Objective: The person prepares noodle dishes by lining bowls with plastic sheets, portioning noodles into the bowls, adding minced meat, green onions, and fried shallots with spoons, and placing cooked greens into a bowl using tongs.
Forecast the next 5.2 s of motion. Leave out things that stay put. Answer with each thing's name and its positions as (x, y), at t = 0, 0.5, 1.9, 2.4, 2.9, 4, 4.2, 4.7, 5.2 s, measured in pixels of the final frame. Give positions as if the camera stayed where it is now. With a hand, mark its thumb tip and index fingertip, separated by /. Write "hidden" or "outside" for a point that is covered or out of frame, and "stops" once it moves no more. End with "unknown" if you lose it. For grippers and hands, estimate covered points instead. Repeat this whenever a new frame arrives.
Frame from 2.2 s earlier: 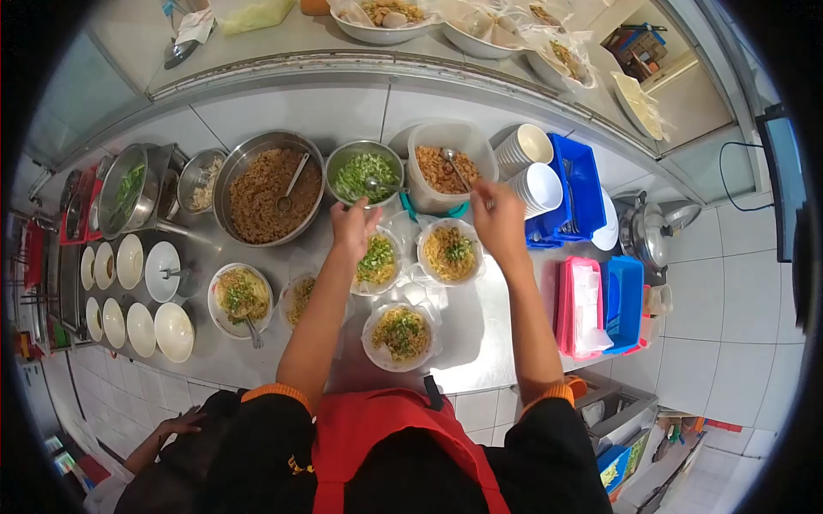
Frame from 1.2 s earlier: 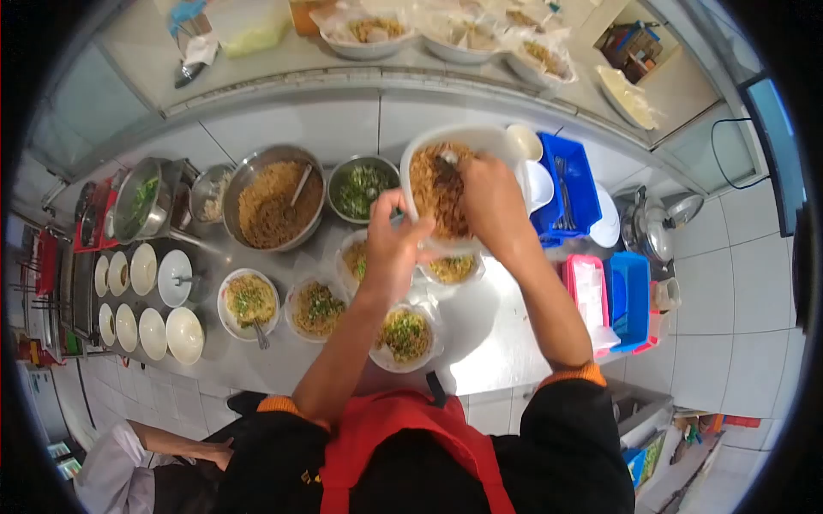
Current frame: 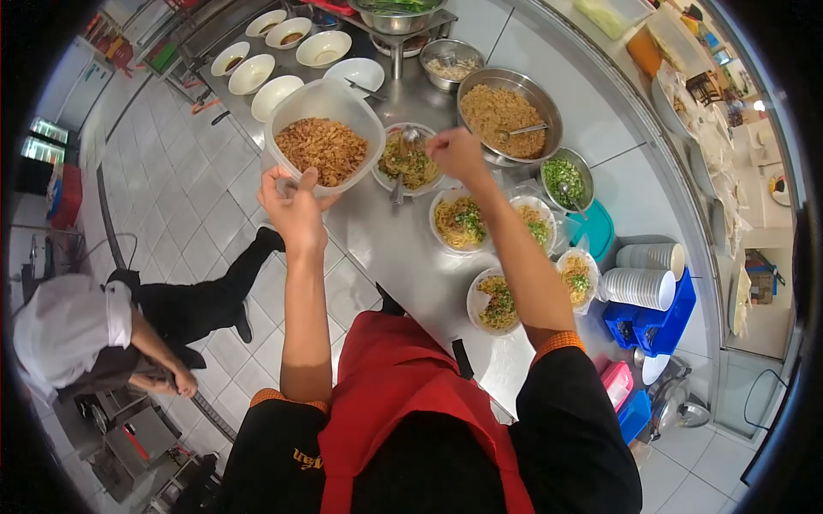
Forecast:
translucent tub of fried shallots: (324, 139) (390, 146) (419, 148) (343, 122) (346, 174) (488, 330) (498, 332) (548, 287) (551, 215)
small metal spoon: (417, 136) hidden hidden (420, 102) (388, 127) (527, 306) (536, 294) (561, 259) (587, 219)
left hand: (316, 168)/(296, 168) (380, 189)/(360, 175) (405, 183)/(383, 171) (346, 155)/(325, 156) (362, 206)/(342, 200) (445, 315)/(427, 311) (454, 317)/(435, 309) (504, 287)/(491, 273) (503, 229)/(480, 213)
right hand: (434, 147)/(430, 148) (398, 144)/(391, 138) (407, 141)/(409, 132) (439, 118)/(434, 115) (415, 141)/(409, 132) (539, 311)/(534, 307) (548, 312)/(547, 307) (521, 254)/(512, 250) (592, 234)/(588, 232)

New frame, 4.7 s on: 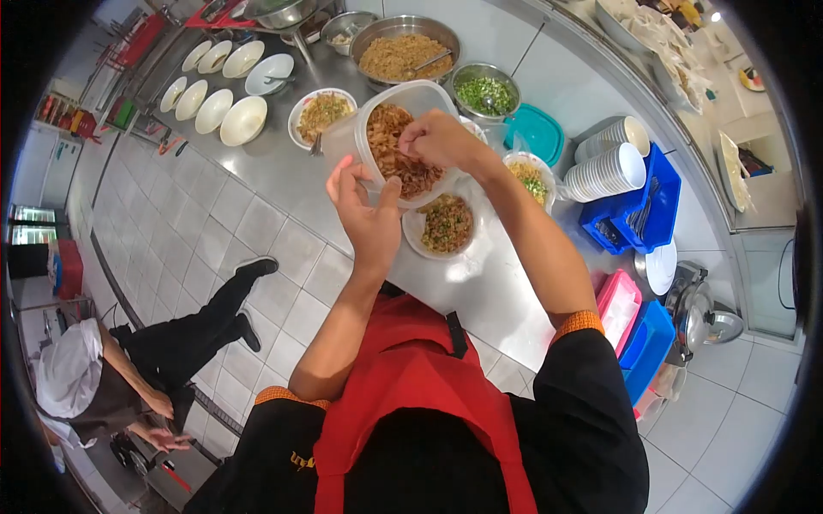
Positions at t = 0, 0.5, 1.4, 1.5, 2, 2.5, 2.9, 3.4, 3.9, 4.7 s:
translucent tub of fried shallots: (399, 144) (390, 102) (521, 161) (525, 160) (490, 119) (464, 97) (410, 77) (428, 80) (482, 107) (412, 130)
small metal spoon: (466, 149) (475, 113) (511, 146) (514, 150) (530, 166) (433, 118) (469, 94) (428, 105) (538, 155) (446, 145)
left hand: (394, 180)/(372, 169) (377, 128)/(355, 124) (511, 191)/(495, 179) (516, 191)/(500, 177) (478, 144)/(457, 137) (456, 124)/(433, 112) (396, 102)/(374, 95) (415, 106)/(393, 96) (472, 132)/(448, 116) (399, 164)/(379, 154)
right hand: (413, 150)/(406, 151) (490, 109)/(486, 110) (517, 165)/(511, 164) (532, 160)/(526, 162) (569, 184)/(561, 180) (485, 115)/(477, 108) (497, 91)/(496, 91) (459, 101)/(459, 95) (574, 171)/(568, 167) (491, 155)/(487, 153)

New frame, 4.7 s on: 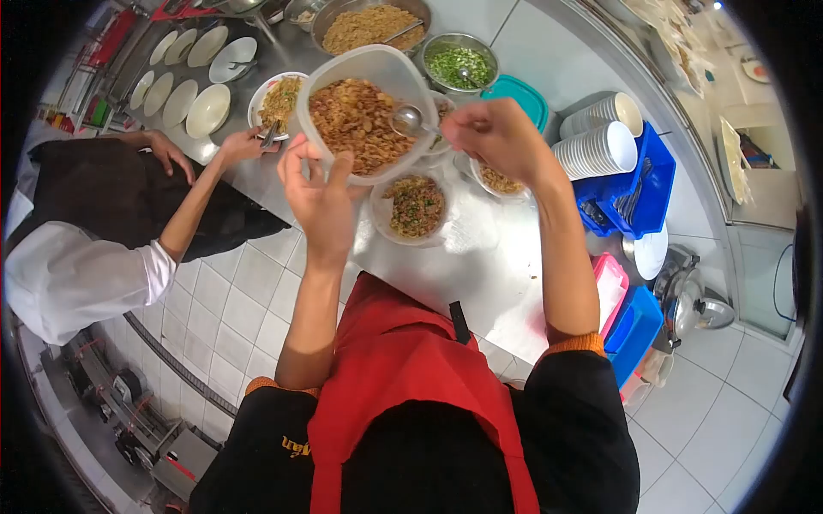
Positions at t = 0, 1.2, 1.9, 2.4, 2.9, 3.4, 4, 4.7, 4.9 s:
translucent tub of fried shallots: (365, 116) (238, 65) (558, 73) (545, 87) stops
small metal spoon: (415, 122) hidden (540, 94) stops
metal tongs: hidden hidden hidden hidden (604, 360) (664, 380) (661, 374) (659, 361) (665, 361)
left hand: (349, 155)/(327, 146) (215, 106)/(194, 102) (524, 53)/(521, 46) (520, 55)/(515, 48) (434, 117)/(433, 111) (465, 185)/(460, 177) (396, 173)/(393, 167) (371, 203)/(363, 194) (329, 235)/(319, 227)
right hand: (454, 139)/(449, 137) (366, 111)/(360, 101) (559, 261)/(569, 252) (455, 342)/(452, 339) (627, 349)/(626, 355) (658, 382)/(651, 384) (664, 379)/(661, 384) (658, 371)/(658, 371) (668, 379)/(668, 381)

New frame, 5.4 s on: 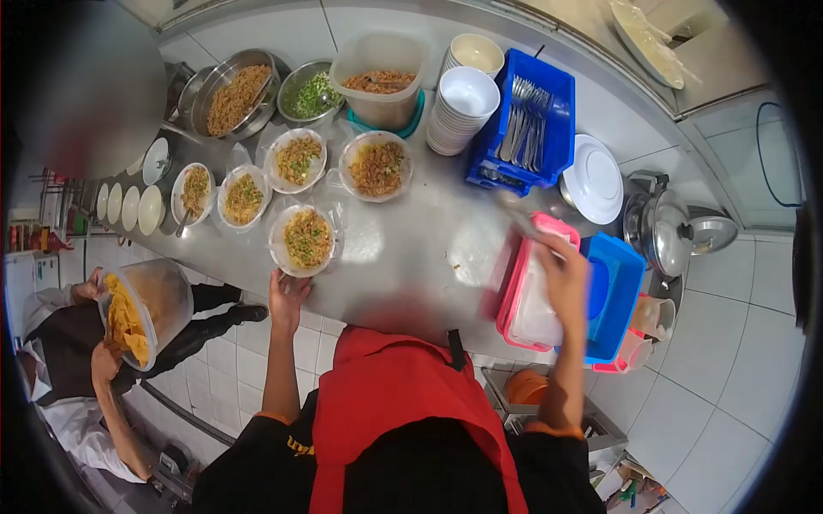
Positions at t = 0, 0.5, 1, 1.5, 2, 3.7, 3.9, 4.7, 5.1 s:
metal tongs: (527, 225) (597, 233) (598, 243) (599, 252) (599, 260) (685, 312) (581, 260) (677, 322) (665, 323)
pale meatball: (503, 202) (422, 178) (353, 162) stops
left hand: (271, 271)/(284, 266) (266, 334)/(266, 333) (308, 308)/(307, 307) (299, 314)/(299, 312) (318, 336)/(320, 334) (278, 331)/(280, 332) (336, 334)/(336, 330) (315, 340)/(318, 340) (321, 334)/(322, 333)
right hand: (538, 248)/(539, 238) (575, 248)/(579, 240) (659, 327)/(663, 324) (658, 314)/(659, 313) (607, 276)/(608, 269) (688, 333)/(686, 334) (595, 283)/(601, 272) (668, 335)/(677, 338) (664, 327)/(667, 329)

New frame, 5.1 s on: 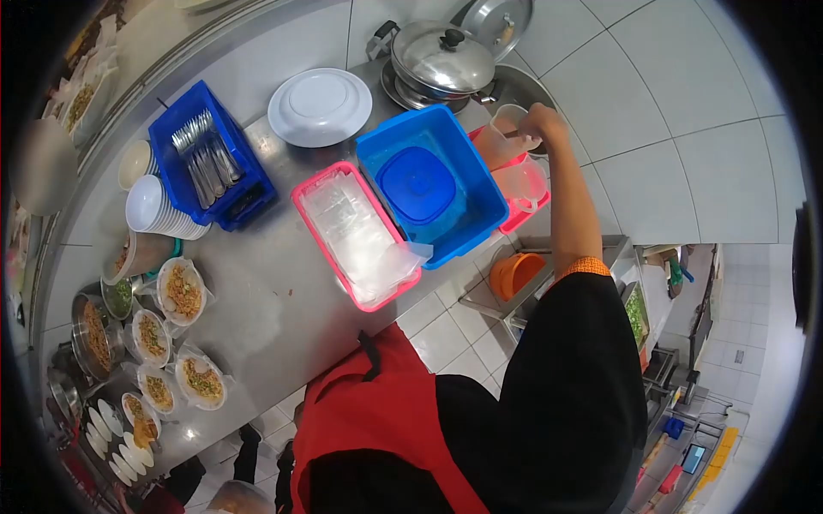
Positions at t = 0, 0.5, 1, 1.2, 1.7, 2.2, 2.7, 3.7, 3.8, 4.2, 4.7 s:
metal tongs: (514, 132) (340, 148) (151, 380) (184, 328) (413, 254) (394, 247) (394, 246) (402, 199) stops
plastic-lined bowl of noodles: (201, 380) (201, 380) (201, 380) (201, 380) (201, 380) (201, 380) (201, 380) (201, 380) (201, 380) (204, 381) (117, 224)
plastic-lined bowl of noodles: (157, 389) (157, 389) (157, 389) (157, 389) (157, 389) (157, 389) (157, 389) (157, 389) (157, 389) (161, 390) (125, 388)
yellow fried wonton cracker: (144, 432) (144, 432) (144, 432) (144, 432) (144, 432) (138, 440) (141, 414) stops
pale meatball: hidden (310, 141) (158, 375) (159, 376) (159, 376) (159, 376) (159, 376) (159, 376) (159, 376) (162, 379) (131, 385)
left hand: (292, 416)/(296, 414) (299, 412)/(301, 408) (198, 436)/(198, 429) (174, 417)/(173, 410) (165, 429)/(164, 429) (137, 451)/(137, 452) (134, 417)/(126, 419) (162, 421)/(166, 412) (165, 415)/(166, 405) (173, 412)/(166, 401) (129, 418)/(124, 401)
right hand: (525, 134)/(533, 131) (363, 156)/(366, 135) (159, 385)/(148, 373) (191, 340)/(187, 322) (412, 265)/(439, 251) (398, 261)/(424, 247) (402, 264)/(425, 252) (299, 296)/(301, 277) (253, 370)/(243, 334) (222, 377)/(215, 348) (147, 224)/(153, 178)

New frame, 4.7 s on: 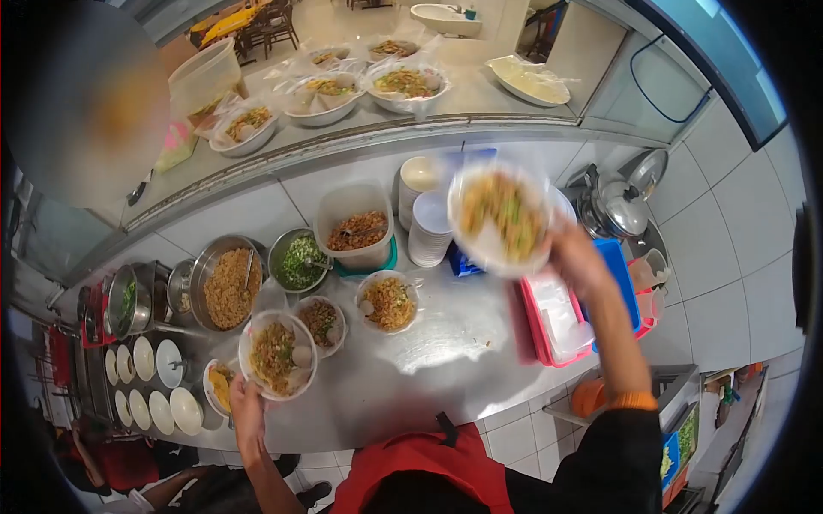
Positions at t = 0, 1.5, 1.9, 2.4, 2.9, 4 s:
plastic-lined bowl of noodles: (502, 217) (455, 49) (455, 49) (455, 49) hidden hidden
plastic-lined bowl of noodles: (278, 355) (484, 89) (483, 88) (483, 88) (483, 88) hidden
clear tub of pickles with pink scoop: (176, 144) (176, 144) (176, 144) (176, 144) (165, 131) (138, 358)
clear tub of chilies in orange brine: (208, 84) (208, 84) (208, 84) (208, 84) (214, 90) (160, 219)
left hand: (256, 385)/(257, 366) (468, 88)/(463, 91) (481, 113)/(466, 114) (167, 230)/(173, 225) (151, 113)/(156, 133) (78, 363)/(90, 360)
right hand: (536, 236)/(526, 207) (523, 77)/(500, 86) (533, 103)/(520, 105) (304, 178)/(304, 179) (216, 50)/(235, 50) (164, 131)/(181, 155)

